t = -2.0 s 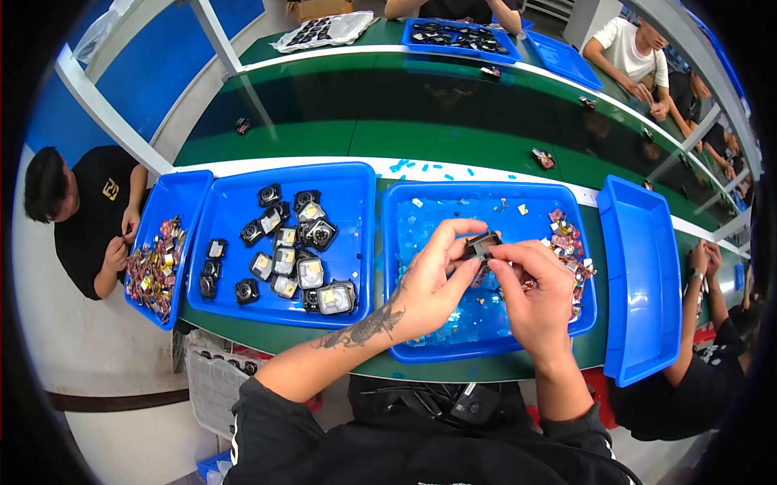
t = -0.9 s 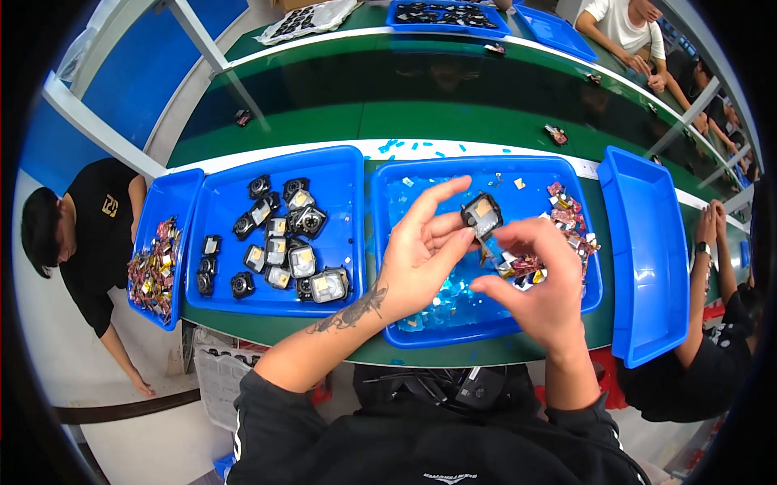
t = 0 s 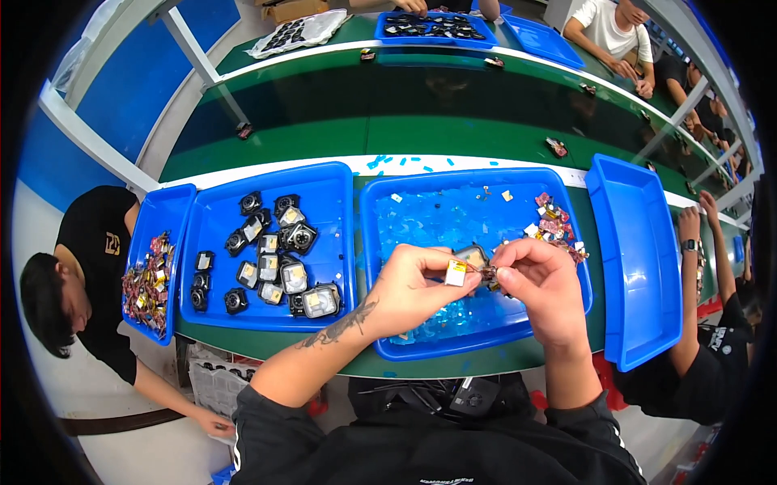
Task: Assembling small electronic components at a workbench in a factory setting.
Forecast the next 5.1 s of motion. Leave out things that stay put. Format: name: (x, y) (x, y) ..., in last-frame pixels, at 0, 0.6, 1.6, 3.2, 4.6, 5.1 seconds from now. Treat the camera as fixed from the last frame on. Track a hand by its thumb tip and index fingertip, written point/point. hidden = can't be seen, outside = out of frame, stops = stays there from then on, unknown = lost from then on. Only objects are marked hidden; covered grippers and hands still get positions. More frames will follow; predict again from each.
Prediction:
black mini camera housing: (471, 258) (477, 248) (476, 123) (561, 141) stops
red circuit board with battery: (476, 273) (473, 266) (469, 122) (558, 140) stops
black mini camera housing: (319, 302) (319, 302) hidden (438, 219) (442, 240) (460, 230)
red circuit board with battery: hidden hidden hidden (530, 244) (473, 256) (473, 262)
left hand: (475, 282)/(480, 269) (472, 278)/(483, 244) (340, 272)/(331, 245) (468, 268)/(476, 240) (471, 267)/(466, 262) (460, 256)/(463, 210)
right hand: (497, 280)/(496, 267) (492, 267)/(509, 232) (479, 128)/(485, 112) (527, 249)/(534, 234) (479, 260)/(475, 238) (478, 245)/(472, 230)

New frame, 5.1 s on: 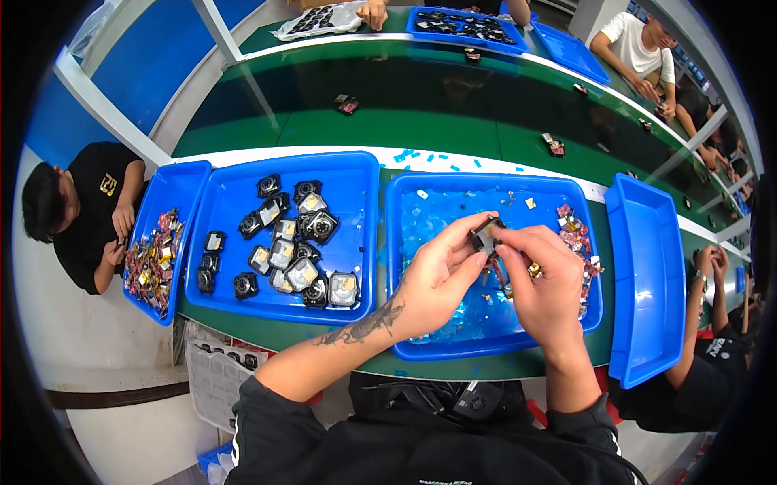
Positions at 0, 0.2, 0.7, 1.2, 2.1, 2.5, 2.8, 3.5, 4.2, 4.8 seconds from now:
black mini camera housing: (488, 234) (488, 236) (496, 235) (505, 240) (509, 251) (509, 255) (507, 247) (502, 253) (507, 142) (542, 142)
red circuit board with battery: (497, 267) (491, 268) (495, 265) (502, 263) (516, 278) (514, 269) (513, 264) (496, 262) (501, 138) (539, 140)
black mini camera housing: (344, 289) (344, 289) (344, 289) (344, 289) (344, 289) (344, 289) (344, 289) (344, 289) (345, 298) (455, 211)
left hand: (484, 260)/(490, 214) (485, 259)/(495, 217) (488, 261)/(500, 219) (490, 269)/(505, 228) (487, 278)/(502, 255) (492, 287)/(500, 272) (489, 279)/(499, 248) (490, 277)/(483, 214) (346, 306)/(336, 278) (452, 195)/(453, 175)
right hand: (503, 251)/(499, 236) (506, 252)/(508, 241) (504, 255)/(504, 245) (507, 258)/(517, 255) (512, 276)/(512, 266) (505, 280)/(514, 265) (505, 272)/(527, 256) (498, 273)/(514, 251) (495, 146)/(509, 129) (574, 227)/(576, 221)

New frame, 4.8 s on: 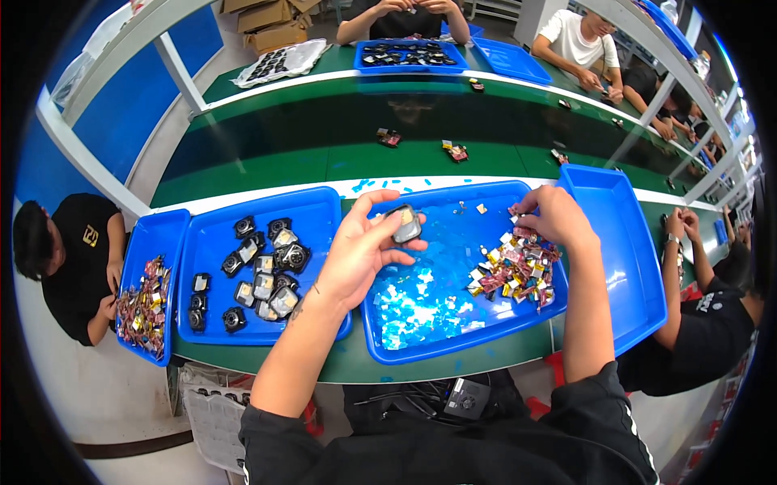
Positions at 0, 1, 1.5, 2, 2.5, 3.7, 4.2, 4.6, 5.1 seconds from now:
black mini camera housing: (403, 224) (403, 252) (405, 248) (423, 256) (419, 256) (442, 249) (452, 247) stops
red circuit board with battery: hidden (447, 257) (459, 261) (463, 278) (455, 263) (446, 271) (452, 284) stops
red circuit board with battery: (518, 218) (445, 222) stops
left hand: (399, 212)/(400, 195) (437, 260)/(435, 254) (443, 269)/(441, 250) (453, 288)/(452, 274) (447, 275)/(448, 264) (438, 272)/(437, 233) (445, 272)/(451, 237) stops
right hand: (527, 222)/(527, 216) (453, 270)/(458, 246) (473, 268)/(472, 254) (462, 266)/(468, 261) (457, 261)/(466, 257) (452, 270)/(447, 256) (456, 266)/(458, 259) stops

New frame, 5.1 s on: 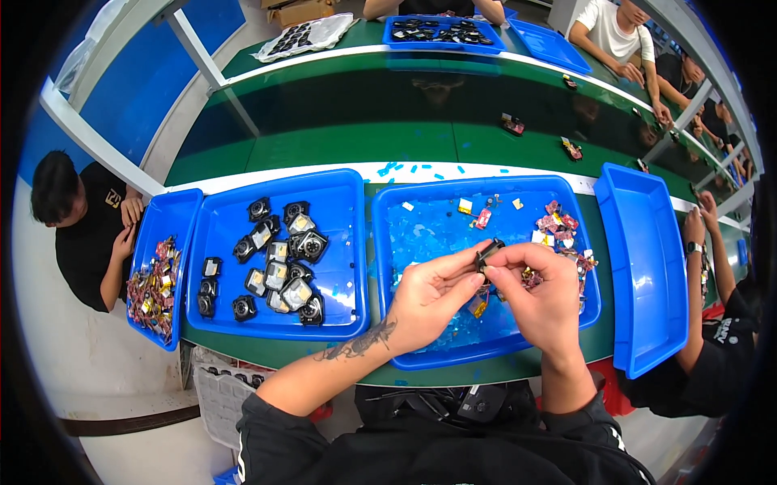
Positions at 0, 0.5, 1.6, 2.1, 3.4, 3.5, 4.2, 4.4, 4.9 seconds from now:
black mini camera housing: (489, 253) (514, 259) (482, 270) (482, 266) (486, 254) (485, 255) (478, 250) (335, 289) (498, 134)
red circuit board with battery: (483, 293) (508, 294) (489, 294) (495, 287) (500, 269) (498, 269) (480, 264) (339, 304) (497, 139)
left hand: (478, 280)/(487, 241) (470, 277)/(477, 234) (465, 291)/(481, 278) (468, 295)/(476, 279) (479, 288)/(489, 258) (479, 288)/(489, 255) (476, 278)/(470, 234) (473, 269)/(463, 221) (313, 259)/(305, 224)
right hand: (489, 271)/(494, 268) (494, 265)/(518, 257) (491, 294)/(496, 288) (491, 294)/(498, 286) (495, 284)/(516, 263) (495, 283)/(516, 262) (485, 275)/(503, 249) (487, 263)/(497, 227) (496, 138)/(508, 127)

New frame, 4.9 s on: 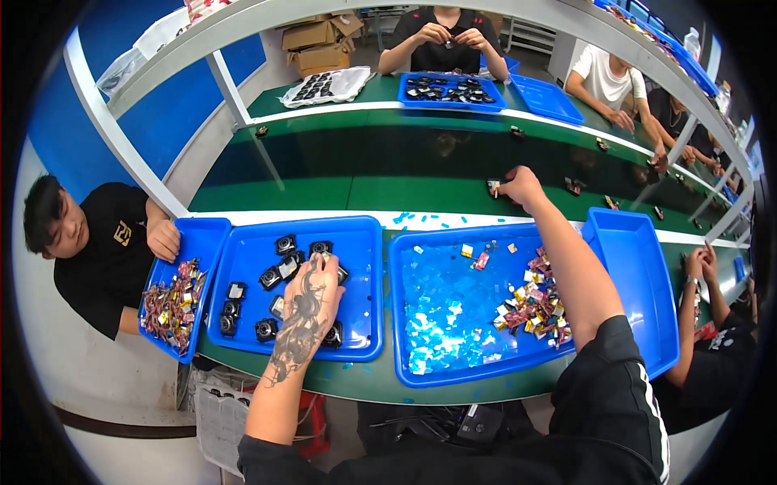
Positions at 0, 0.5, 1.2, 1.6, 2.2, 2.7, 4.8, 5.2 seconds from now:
black mini camera housing: (328, 267) (423, 249) (450, 275) (449, 278) (430, 270) (442, 265) (465, 290) (472, 291)
red circuit board with battery: (481, 259) (484, 258) (481, 301) (483, 304) (459, 284) (458, 302) (485, 309) (487, 304)
left hand: (333, 291)/(328, 259) (412, 247)/(430, 222) (474, 315)/(472, 302) (474, 313)/(473, 301) (464, 292)/(461, 285) (444, 273)/(451, 252) (464, 309)/(476, 294) (472, 312)/(478, 298)
right hand: (496, 190)/(506, 180) (495, 251)/(495, 244) (483, 299)/(485, 288) (484, 288)/(485, 300) (484, 280)/(481, 260) (473, 299)/(468, 287) (493, 308)/(496, 299) (487, 307)/(498, 292)

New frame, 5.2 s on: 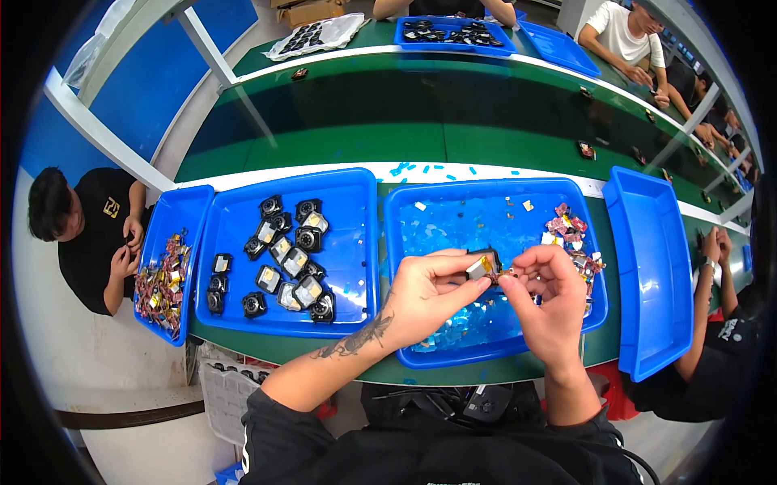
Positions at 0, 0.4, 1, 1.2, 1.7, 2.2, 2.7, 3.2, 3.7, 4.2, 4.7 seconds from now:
black mini camera housing: (484, 263) (493, 258) (470, 248) (493, 158) (504, 139) (528, 136) stops
red circuit board with battery: (500, 275) (492, 265) (460, 252) (489, 164) (501, 140) (527, 137) stops
black mini camera housing: (308, 239) (308, 239) (308, 239) (308, 239) (369, 242) (453, 247) (444, 254) (438, 232) (442, 268) (458, 275) (449, 262)
red circuit board with battery: hidden hidden hidden hidden hidden hidden hidden hidden (483, 269) (501, 291) (494, 267)
left hand: (483, 284)/(490, 267) (482, 284)/(489, 246) (469, 265)/(448, 212) (484, 250)/(458, 189) (318, 240)/(305, 218) (455, 259)/(455, 250) (444, 244)/(447, 231) (481, 262)/(482, 237) (475, 287)/(477, 272) (486, 300)/(488, 290) (485, 279)/(482, 270)
right hand: (501, 279)/(514, 262) (495, 273)/(518, 247) (478, 262)/(490, 229) (502, 164)/(502, 133) (507, 137)/(521, 123) (475, 234)/(462, 231) (544, 239)/(552, 229) (590, 235)/(591, 234) (490, 277)/(494, 271) (510, 276)/(510, 280) (501, 268)/(495, 248)

